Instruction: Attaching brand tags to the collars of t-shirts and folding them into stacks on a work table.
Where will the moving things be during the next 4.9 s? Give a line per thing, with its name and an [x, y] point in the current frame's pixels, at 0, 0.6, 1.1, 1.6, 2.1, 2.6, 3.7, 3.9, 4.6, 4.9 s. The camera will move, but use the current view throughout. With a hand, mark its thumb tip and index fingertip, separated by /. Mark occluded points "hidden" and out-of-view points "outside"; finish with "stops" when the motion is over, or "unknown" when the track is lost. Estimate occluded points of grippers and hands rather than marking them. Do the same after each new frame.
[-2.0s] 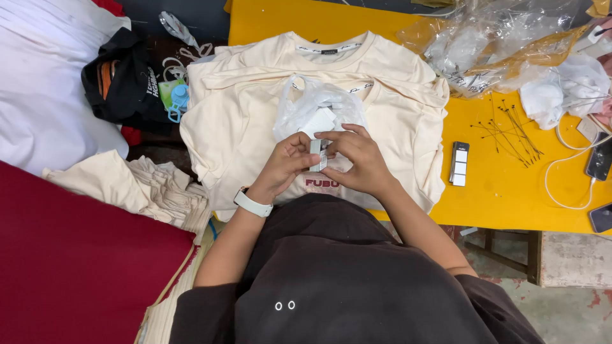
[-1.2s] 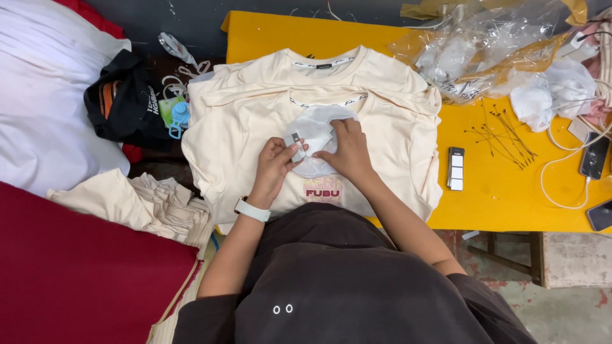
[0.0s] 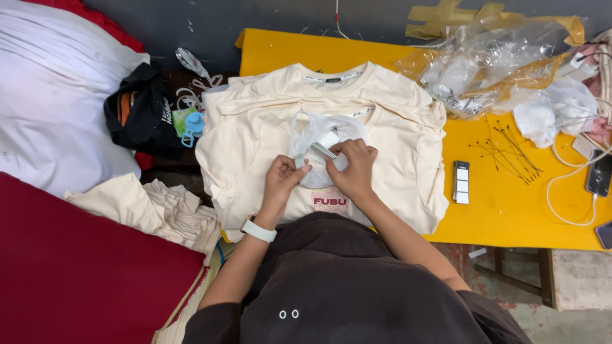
stack of small black-and-white barcode tags: [299, 163] [319, 169] [325, 176] [324, 169] [322, 165] [321, 163] [318, 159] [318, 162] stops
left hand: [304, 168]/[292, 167] [314, 173]/[308, 161] [325, 183]/[315, 170] [326, 176]/[312, 169] [322, 172]/[306, 168] [325, 170]/[309, 166] [322, 165]/[307, 161] [322, 166]/[307, 163] [326, 168]/[311, 163] [326, 170]/[311, 166]
right hand: [327, 161]/[331, 152] [315, 197]/[326, 172] [320, 192]/[337, 184] [344, 163]/[337, 158] [337, 164]/[338, 154] [335, 162]/[334, 150] [336, 151]/[334, 139] [348, 142]/[343, 134] [356, 140]/[351, 131] [346, 144]/[345, 138]

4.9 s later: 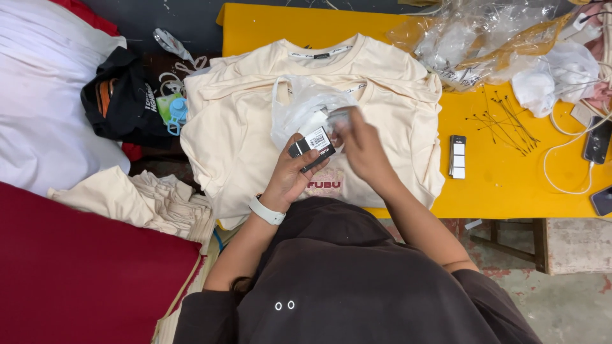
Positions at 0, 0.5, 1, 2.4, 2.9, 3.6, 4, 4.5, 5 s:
stack of small black-and-white barcode tags: [313, 147] [311, 142] [312, 140] [318, 129] [316, 133] [304, 142] [318, 157] [325, 153] [321, 149]
left hand: [319, 152]/[303, 148] [318, 143]/[302, 140] [318, 144]/[302, 141] [315, 137]/[293, 139] [317, 136]/[298, 140] [310, 139]/[297, 140] [318, 155]/[311, 153] [329, 154]/[313, 152] [314, 141]/[323, 141]
right hand: [338, 122]/[336, 117] [348, 112]/[344, 102] [341, 112]/[339, 108] [333, 126]/[340, 113] [333, 127]/[335, 115] [343, 138]/[338, 118] [323, 162]/[334, 141] [317, 169]/[339, 164] [345, 162]/[363, 147]

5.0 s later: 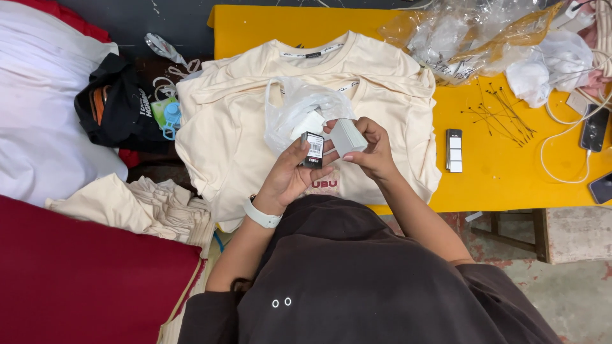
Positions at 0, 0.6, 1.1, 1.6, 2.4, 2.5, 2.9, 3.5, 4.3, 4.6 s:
left hand: [308, 141]/[318, 141] [321, 151]/[310, 151] [326, 148]/[312, 148] [324, 159]/[315, 149] [318, 166]/[310, 151] [324, 171]/[317, 156] [306, 132]/[310, 132] [321, 153]/[311, 147] [311, 142]/[298, 135] [312, 146]/[299, 139]
right hand: [340, 161]/[358, 145] [311, 168]/[335, 159] [311, 168]/[333, 160] [324, 173]/[335, 153] [326, 170]/[326, 158] [332, 160]/[337, 148] [321, 155]/[321, 150] [309, 168]/[331, 159] [360, 114]/[346, 98] [352, 117]/[343, 105]

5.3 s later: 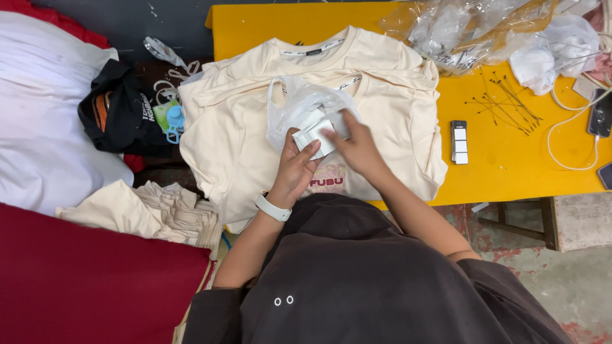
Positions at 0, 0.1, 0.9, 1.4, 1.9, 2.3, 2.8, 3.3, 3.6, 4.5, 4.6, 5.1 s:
stack of small black-and-white barcode tags: [316, 140] [315, 138] [314, 128] [314, 127] [309, 129] [309, 129] [310, 127] [310, 125] [314, 120] [314, 122] [313, 118] [309, 131]
left hand: [317, 141]/[302, 138] [315, 140]/[300, 139] [314, 127]/[300, 128] [314, 127]/[297, 129] [310, 126]/[294, 129] [312, 125]/[296, 128] [311, 122]/[297, 124] [312, 120]/[297, 122] [314, 122]/[299, 124] [314, 120]/[299, 122] [308, 117]/[292, 119] [302, 129]/[293, 130]
right hand: [321, 133]/[331, 115] [334, 122]/[342, 108] [317, 115]/[330, 105] [331, 106]/[331, 100] [325, 116]/[331, 98] [342, 97]/[349, 83] [330, 105]/[343, 89] [334, 104]/[342, 86] [318, 110]/[324, 94] [333, 105]/[327, 100] [335, 106]/[332, 97] [342, 133]/[336, 122]

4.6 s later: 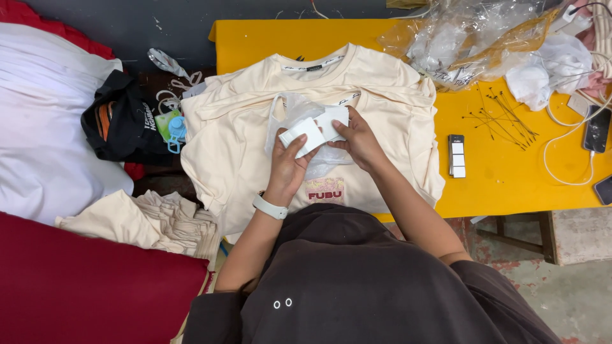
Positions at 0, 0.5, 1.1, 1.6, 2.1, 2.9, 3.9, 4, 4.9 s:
stack of small black-and-white barcode tags: [313, 132] [309, 142] [313, 150] [316, 163] [355, 214] [415, 195] [440, 169] stops
small white plastic bag: [303, 124] [303, 124] [303, 124] [303, 124] [303, 124] [303, 124] [326, 123] [365, 123] [556, 159]
left hand: [307, 133]/[292, 134] [301, 143]/[293, 144] [311, 143]/[307, 144] [323, 169]/[319, 160] [381, 230]/[370, 211] [474, 202]/[456, 185] [349, 137]/[350, 135] [404, 131]/[409, 129] [464, 154]/[464, 147]
right hand: [334, 121]/[332, 112] [340, 148]/[335, 137] [310, 197]/[323, 160] [307, 187]/[331, 179] [390, 224]/[387, 208] [458, 220]/[488, 198] [478, 162]/[494, 147] [487, 163]/[504, 137] [460, 183]/[462, 158]

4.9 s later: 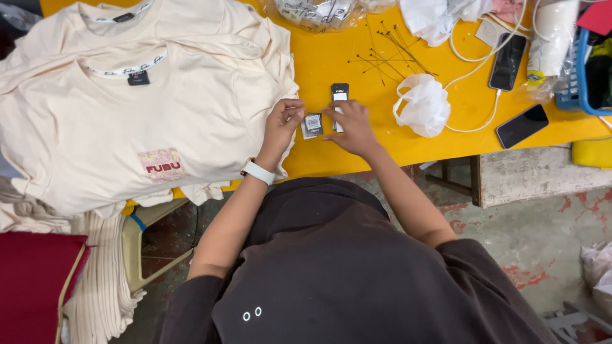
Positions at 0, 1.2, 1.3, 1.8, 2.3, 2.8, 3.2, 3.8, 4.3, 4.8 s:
stack of small black-and-white barcode tags: [312, 125] [313, 123] [311, 124] [312, 127] [315, 122] [329, 126] [329, 123] [322, 113] [305, 113] [314, 129]
left hand: [302, 111]/[302, 103] [298, 111]/[300, 104] [297, 112]/[300, 104] [296, 112]/[300, 104] [293, 112]/[290, 97] [316, 135]/[336, 96] [326, 129]/[331, 101] [309, 108]/[317, 91] [318, 115]/[317, 85] [318, 131]/[307, 90]
right hand: [324, 141]/[323, 113] [313, 122]/[310, 105] [314, 128]/[310, 111] [314, 136]/[312, 113] [315, 126]/[319, 112] [326, 128]/[344, 136] [326, 125]/[349, 132] [324, 118]/[336, 107] [313, 115]/[311, 114] [306, 144]/[326, 138]

